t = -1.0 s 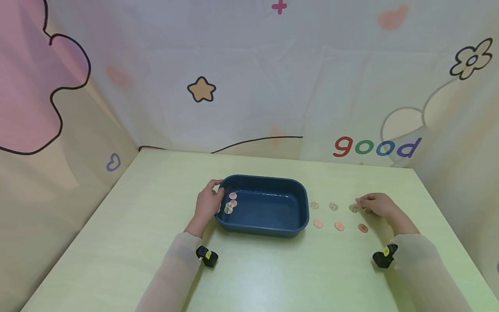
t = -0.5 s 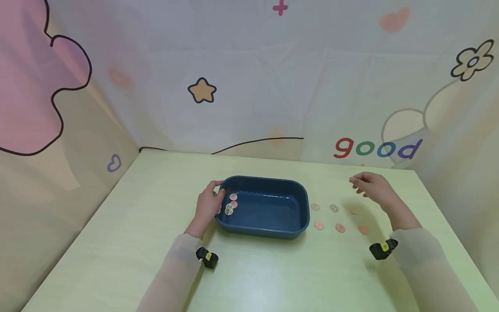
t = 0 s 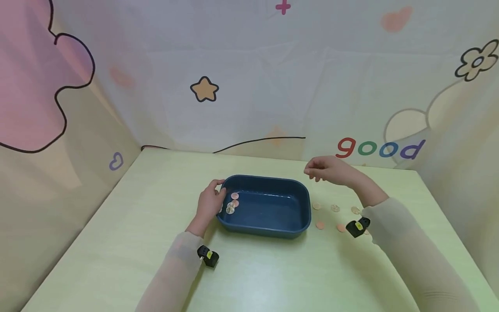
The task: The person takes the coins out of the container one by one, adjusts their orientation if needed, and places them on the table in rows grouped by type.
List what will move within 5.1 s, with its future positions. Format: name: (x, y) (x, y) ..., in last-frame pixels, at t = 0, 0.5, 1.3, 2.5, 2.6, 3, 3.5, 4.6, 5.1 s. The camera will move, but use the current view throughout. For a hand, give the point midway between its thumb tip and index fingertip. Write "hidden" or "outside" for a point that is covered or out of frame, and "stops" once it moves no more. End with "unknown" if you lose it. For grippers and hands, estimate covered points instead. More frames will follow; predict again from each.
copper coin: (235, 196) (235, 196) (235, 196) (240, 199) (240, 199) (241, 200) (243, 204) (253, 193) (278, 198)
right hand: (305, 173) (272, 176) (246, 185) (242, 195) (243, 194) (244, 197) (246, 201) (257, 188) (280, 193)

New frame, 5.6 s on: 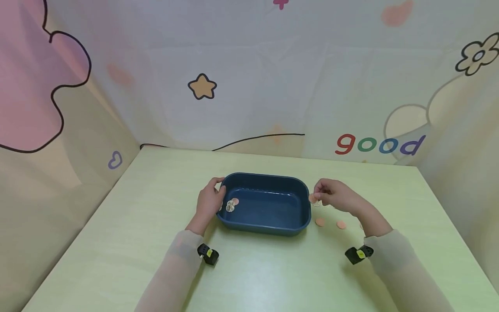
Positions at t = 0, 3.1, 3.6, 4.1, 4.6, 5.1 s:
copper coin: (313, 198) hidden hidden (388, 228) stops

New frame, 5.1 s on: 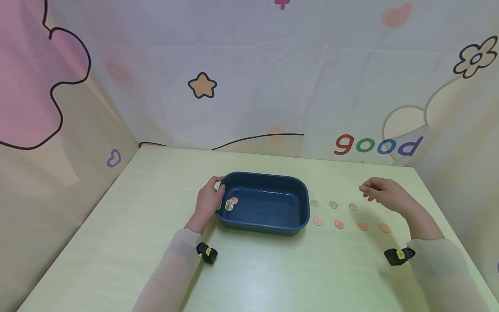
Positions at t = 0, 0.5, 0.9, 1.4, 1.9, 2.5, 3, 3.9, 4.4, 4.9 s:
silver coin: (229, 207) (229, 207) (229, 207) (229, 207) (229, 207) (229, 207) (229, 206) (234, 200) (240, 190) (261, 190)
right hand: (355, 188) (313, 179) (286, 178) (261, 180) (240, 191) (235, 199) (233, 202) (237, 192) (244, 184) (263, 184)

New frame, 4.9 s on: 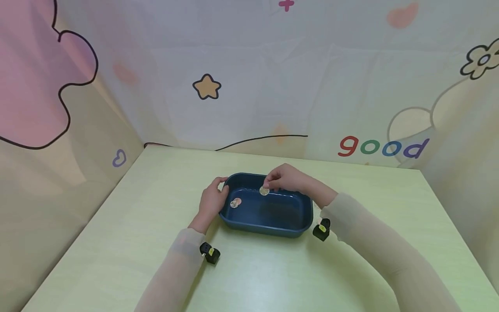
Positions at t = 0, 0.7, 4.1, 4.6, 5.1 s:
silver coin: (264, 191) (297, 199) (379, 211) stops
right hand: (266, 185) (297, 192) (377, 206) stops

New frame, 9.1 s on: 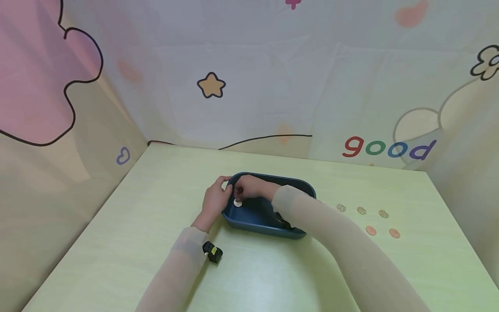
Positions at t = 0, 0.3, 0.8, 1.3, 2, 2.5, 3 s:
silver coin: (238, 203) (238, 200) (244, 192) (260, 189) (291, 193) (327, 191) (358, 195)
right hand: (241, 197) (242, 193) (249, 186) (263, 185) (293, 188) (326, 186) (356, 191)

